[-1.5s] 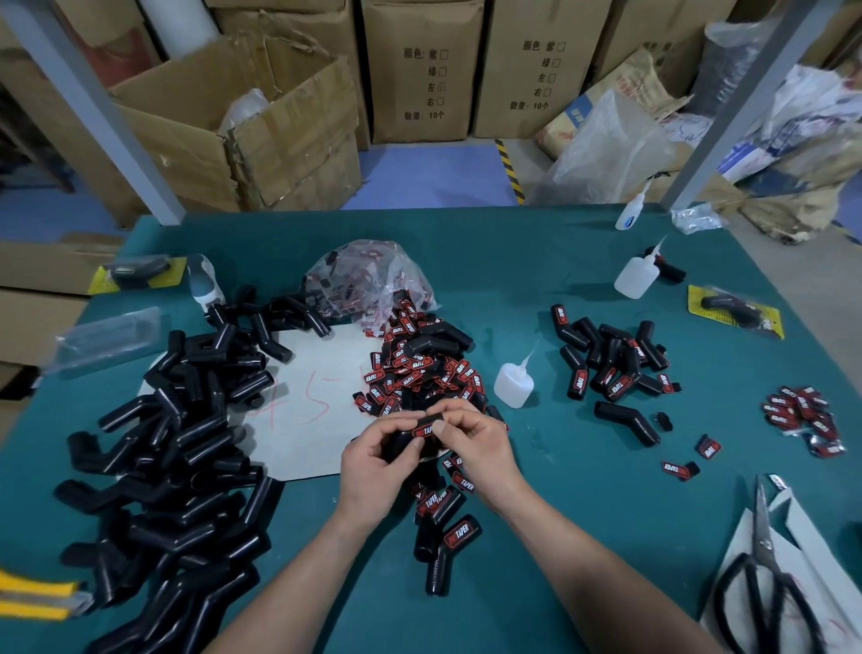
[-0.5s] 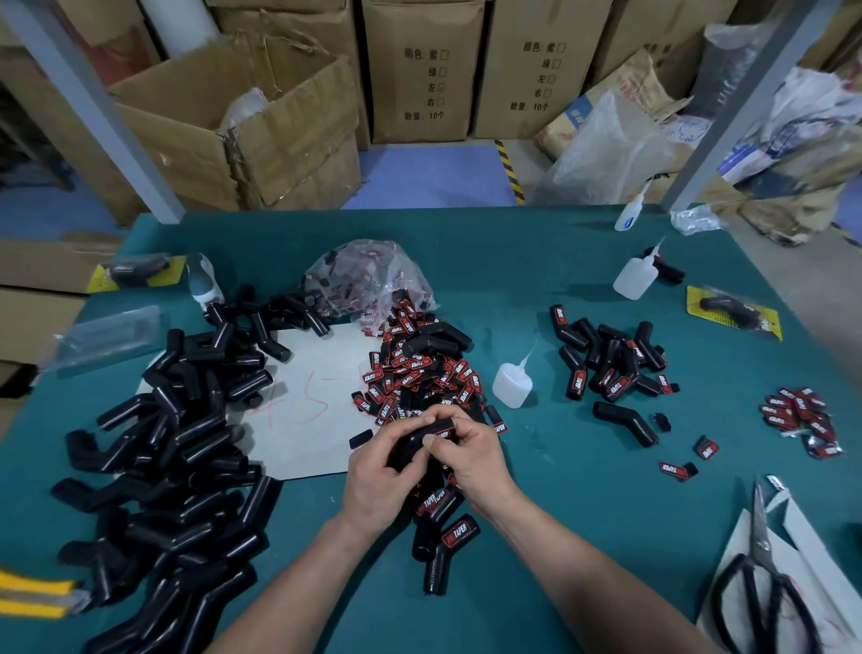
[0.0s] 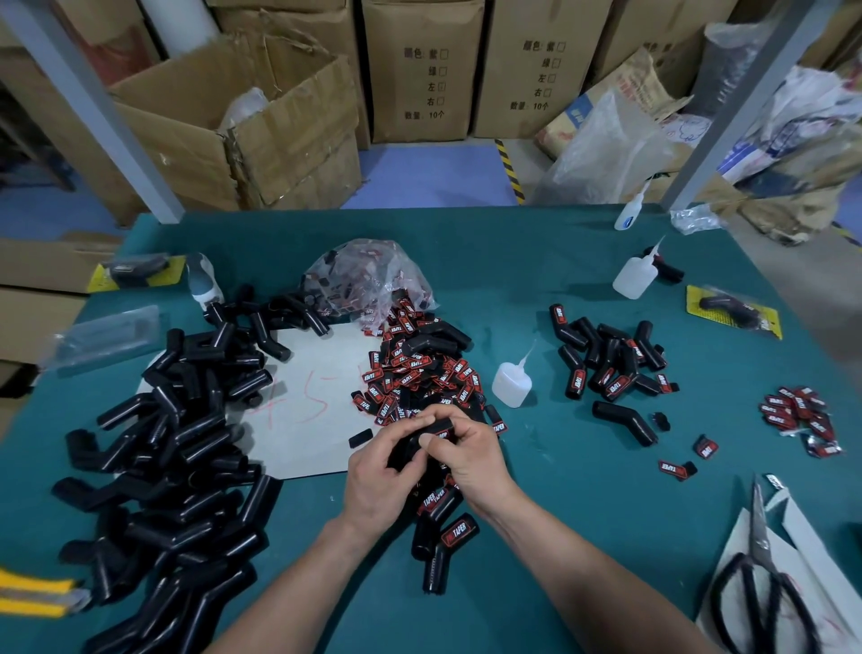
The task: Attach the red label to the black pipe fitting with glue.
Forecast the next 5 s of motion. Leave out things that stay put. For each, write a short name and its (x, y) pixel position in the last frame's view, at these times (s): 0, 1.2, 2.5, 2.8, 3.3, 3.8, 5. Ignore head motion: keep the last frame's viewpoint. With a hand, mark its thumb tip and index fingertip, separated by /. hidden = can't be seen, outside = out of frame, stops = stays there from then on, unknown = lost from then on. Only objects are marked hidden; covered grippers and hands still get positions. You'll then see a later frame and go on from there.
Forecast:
right hand: (422, 438)/(416, 430) (441, 423)/(439, 436) (439, 420)/(439, 432) (439, 423)/(442, 433) (439, 424)/(441, 433) (434, 428)/(440, 437) (420, 437)/(422, 436)

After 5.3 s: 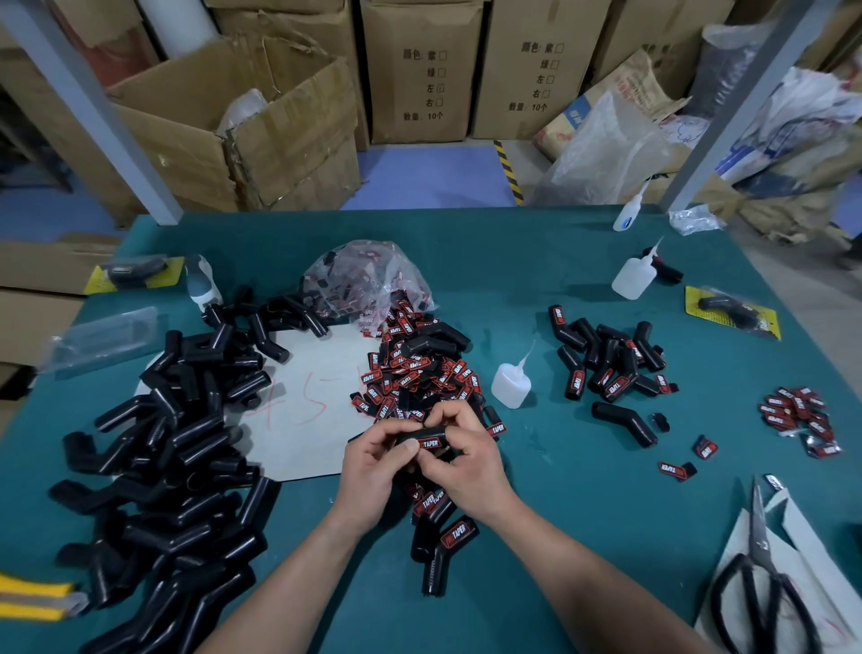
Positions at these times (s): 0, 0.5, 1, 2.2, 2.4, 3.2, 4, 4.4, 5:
black pipe fitting with red label: (418, 438) (417, 438) (415, 439) (409, 433) (412, 436) (416, 442) (409, 426) (411, 431) (441, 486)
left hand: (414, 441)/(418, 428) (414, 441)/(422, 429) (409, 441)/(419, 429) (411, 438)/(417, 424) (416, 440)/(420, 425) (408, 440)/(422, 423) (403, 431)/(408, 413) (416, 437)/(418, 422) (386, 418)/(394, 416)
right hand: (418, 444)/(422, 449) (418, 443)/(421, 443) (414, 446)/(421, 448) (426, 431)/(421, 435) (428, 432)/(424, 441) (414, 444)/(410, 439) (434, 424)/(432, 431) (434, 427)/(432, 433) (446, 498)/(440, 481)

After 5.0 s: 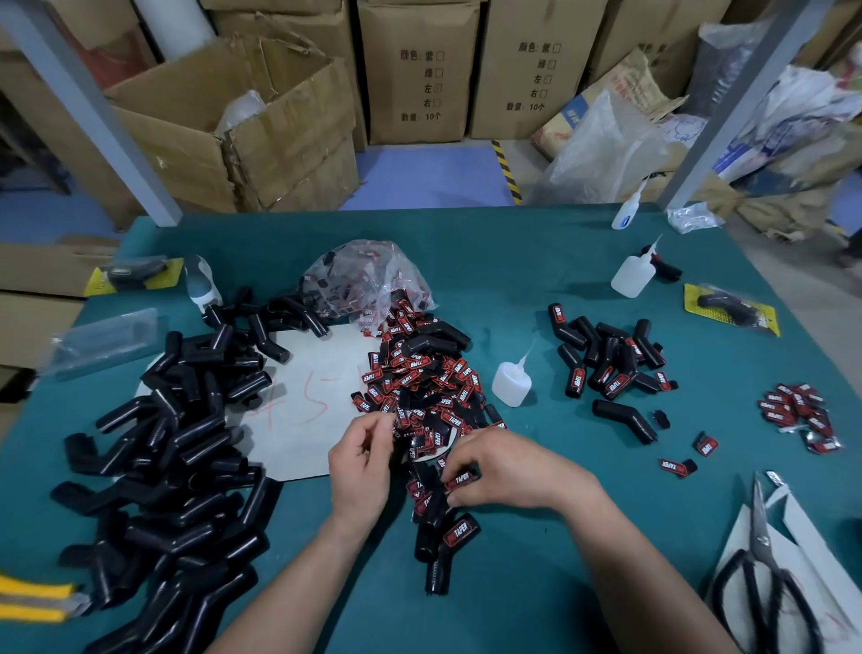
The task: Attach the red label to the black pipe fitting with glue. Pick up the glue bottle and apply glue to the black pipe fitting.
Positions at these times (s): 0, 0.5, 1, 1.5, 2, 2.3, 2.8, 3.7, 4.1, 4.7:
plain black pipe fitting: (252, 519) (252, 519) (329, 471) (410, 420) (413, 424) (391, 422) (392, 410) (406, 412) (412, 417) (412, 418)
white glue bottle with long nozzle: (510, 383) (510, 383) (510, 383) (510, 383) (510, 383) (510, 383) (480, 394) (546, 372) (537, 387) (536, 386)
left hand: (387, 418)/(395, 415) (416, 434)/(415, 435) (273, 516)/(287, 469) (399, 395)/(411, 373) (419, 417)/(416, 392) (388, 406)/(399, 407) (398, 419)/(397, 398) (411, 424)/(401, 398) (416, 427)/(412, 401) (414, 429)/(408, 405)
right hand: (447, 496)/(441, 479) (425, 455)/(423, 456) (419, 455)/(422, 460) (423, 440)/(423, 406) (423, 438)/(424, 413) (506, 394)/(544, 366) (470, 401)/(478, 381) (551, 366)/(543, 371) (540, 377)/(540, 385) (537, 379)/(540, 384)

